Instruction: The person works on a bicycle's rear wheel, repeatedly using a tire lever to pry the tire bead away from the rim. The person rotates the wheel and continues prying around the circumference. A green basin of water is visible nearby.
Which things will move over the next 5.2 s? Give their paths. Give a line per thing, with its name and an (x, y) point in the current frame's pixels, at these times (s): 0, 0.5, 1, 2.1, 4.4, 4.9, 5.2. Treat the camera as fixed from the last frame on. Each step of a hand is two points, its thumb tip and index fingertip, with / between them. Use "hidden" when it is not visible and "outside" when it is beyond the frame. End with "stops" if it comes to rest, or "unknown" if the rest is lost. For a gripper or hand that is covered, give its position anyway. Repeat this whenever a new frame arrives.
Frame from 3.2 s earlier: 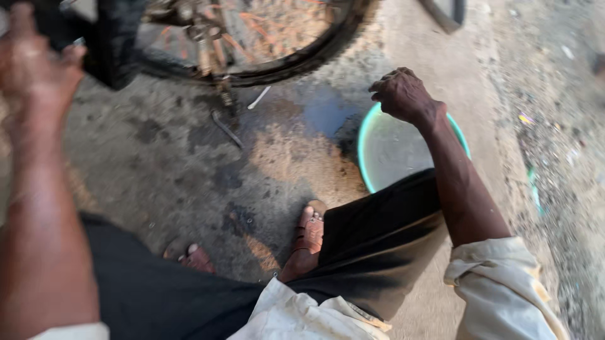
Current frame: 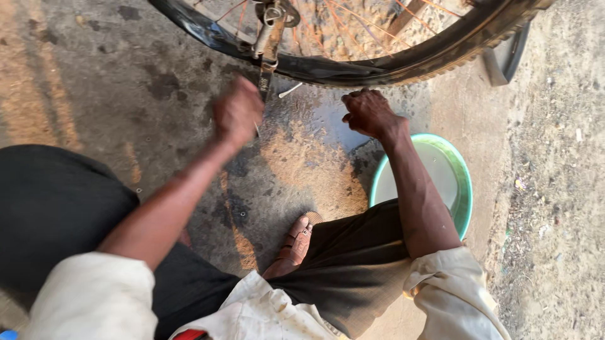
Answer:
bicycle rear wheel with orange spokes: (336, 24) (314, 17) (309, 16) outside outside outside outside
black rubber inner tube: (222, 40) (206, 35) (199, 35) (201, 40) hidden outside outside
left hand: (235, 79)/(236, 83) (301, 96)/(296, 55) (305, 104)/(297, 58) (295, 104)/(292, 79) unknown
right hand: (349, 117)/(355, 115) (327, 105)/(323, 82) (339, 100)/(331, 72) (316, 102)/(317, 82) (312, 95)/(308, 62) (401, 66)/(407, 62) (417, 45)/(429, 33)

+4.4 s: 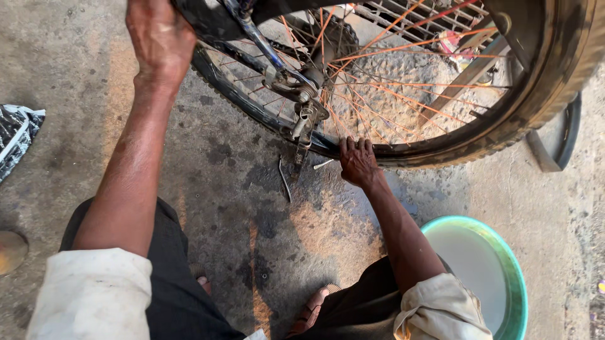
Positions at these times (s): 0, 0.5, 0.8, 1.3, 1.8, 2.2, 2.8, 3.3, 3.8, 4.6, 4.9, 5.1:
bicycle rear wheel with orange spokes: (378, 66) (372, 56) (375, 72) (373, 68) (348, 49) (363, 41) (338, 87) (330, 82) (309, 54) (310, 39) (316, 42) (318, 39)
black rubber inner tube: hidden (232, 62) (253, 86) (242, 137) (239, 76) (244, 88) (244, 123) (240, 125) (203, 110) (202, 109) (210, 109) (210, 106)
right hand: (347, 167)/(346, 139) (432, 148)/(439, 146) (443, 133)/(454, 124) (440, 141)/(449, 129) (405, 141)/(409, 132) (442, 163)/(437, 150) (420, 204)/(403, 187) (425, 159)/(406, 137) (368, 161)/(369, 150) (356, 166)/(363, 166) (356, 168)/(364, 168) (350, 169)/(356, 167)

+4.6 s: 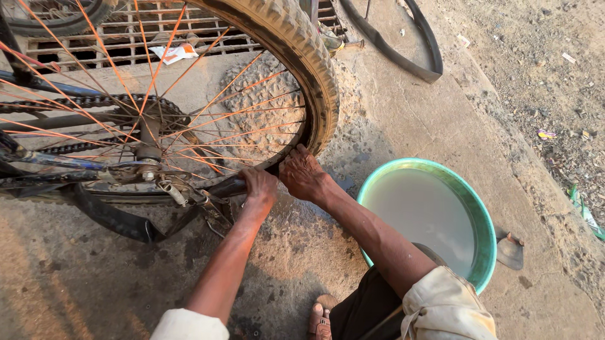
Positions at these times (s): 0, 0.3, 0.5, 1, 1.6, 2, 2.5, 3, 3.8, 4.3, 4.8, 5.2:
bicycle rear wheel with orange spokes: (170, 104) (170, 107) (168, 104) (166, 103) (124, 128) (124, 128) (124, 128) (124, 128) (124, 128) (124, 128) (205, 117) (230, 97)
left hand: (267, 185)/(259, 180) (290, 188)/(276, 169) (288, 194)/(284, 174) (275, 163)/(274, 168) (231, 285)/(238, 252) (225, 266)/(227, 245) (221, 267)/(220, 251) (220, 271)/(219, 257) (220, 266)/(220, 252) (190, 239)/(189, 229) (81, 184)/(61, 187) (78, 171)/(74, 174)
right hand: (288, 178)/(294, 174) (287, 181)/(294, 176) (281, 186)/(286, 180) (285, 174)/(282, 169) outside/(386, 317) outside outside outside outside outside (302, 175)/(281, 166) (316, 168)/(293, 156)

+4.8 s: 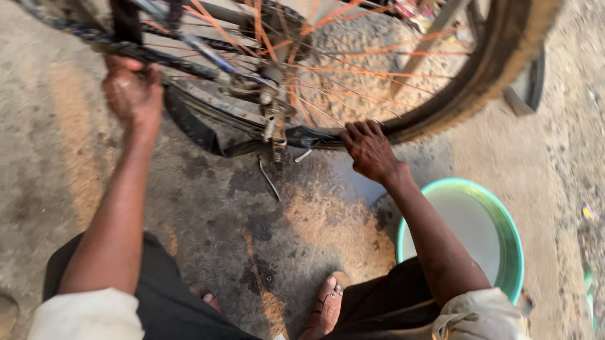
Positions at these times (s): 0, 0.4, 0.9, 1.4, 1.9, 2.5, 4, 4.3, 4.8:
bicycle rear wheel with orange spokes: (302, 57) (329, 46) (337, 37) (335, 73) (308, 75) (309, 78) (307, 73) (325, 53) (330, 35)
black rubber inner tube: (194, 127) (193, 129) (224, 112) (198, 103) (187, 122) (200, 128) (199, 128) (193, 129) (214, 134)
left hand: (152, 73)/(135, 68) (155, 59)/(151, 60) (229, 108)/(219, 111) (93, 50)/(110, 62) (237, 138)/(224, 144) (318, 148)/(308, 120) (368, 147)/(374, 135) (241, 124)/(243, 115) (162, 3)/outside
right hand: (357, 153)/(341, 135) (368, 151)/(351, 130) (447, 144)/(436, 119) (425, 129)/(407, 120) (391, 171)/(380, 170) (386, 176)/(379, 147) (390, 137)/(377, 147) (371, 139)/(360, 138) (350, 146)/(337, 125)

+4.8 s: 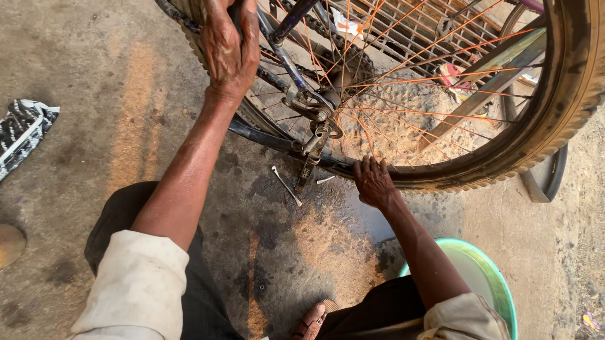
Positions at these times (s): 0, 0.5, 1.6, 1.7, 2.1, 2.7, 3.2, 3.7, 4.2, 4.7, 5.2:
bicycle rear wheel with orange spokes: (378, 80) (378, 82) (387, 121) (382, 121) (368, 122) (360, 126) (359, 124) (356, 117) (359, 121) (362, 121) (379, 105)
black rubber inner tube: (255, 135) (259, 142) (274, 122) (273, 122) (253, 114) (250, 131) (251, 130) (244, 127) (249, 124) (253, 123) (272, 131)
left hand: (251, 18)/outside (246, 24)/outside (257, 95)/(257, 88) (249, 88)/(250, 85) (204, 74)/(205, 70) (352, 201)/(348, 177) (360, 190)/(365, 159) (363, 187)/(366, 179) (395, 184)/(398, 184) (398, 183)/(394, 180) (258, 146)/(255, 139)
right hand: (366, 184)/(359, 161) (376, 181)/(369, 168) (435, 178)/(430, 170) (433, 178)/(428, 173) (445, 169)/(439, 176) (449, 170)/(438, 169) (429, 193)/(416, 170) (413, 192)/(417, 193) (417, 202)/(411, 190) (416, 187)/(409, 183) (377, 197)/(367, 169)

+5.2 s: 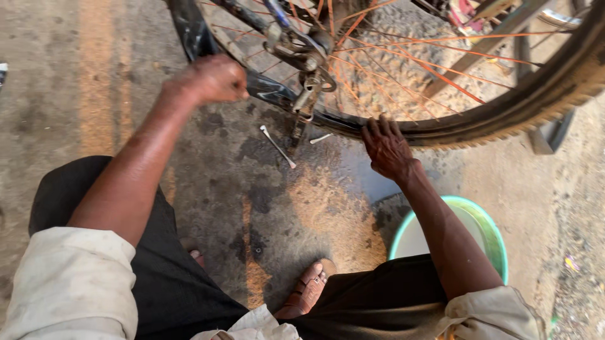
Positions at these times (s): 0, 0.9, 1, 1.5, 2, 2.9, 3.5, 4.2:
bicycle rear wheel with orange spokes: (378, 52) (370, 79) (372, 74) (368, 72) (362, 75) (366, 78) (378, 75) (363, 77)
black rubber inner tube: (260, 87) (263, 87) (263, 87) (260, 87) (262, 93) (267, 97) (271, 92) (273, 92)
left hand: (246, 104)/(242, 96) (331, 166)/(341, 149) (338, 154)/(344, 128) (328, 125)/(332, 127) (342, 126)/(344, 110) (355, 127)/(355, 125) (370, 130)/(359, 132) (384, 154)/(383, 126)
right hand: (375, 155)/(364, 126) (459, 109)/(460, 98) (456, 105)/(453, 98) (443, 126)/(429, 123) (441, 128)/(429, 120) (421, 133)/(416, 136) (421, 134)/(424, 144) (420, 152)/(422, 153)

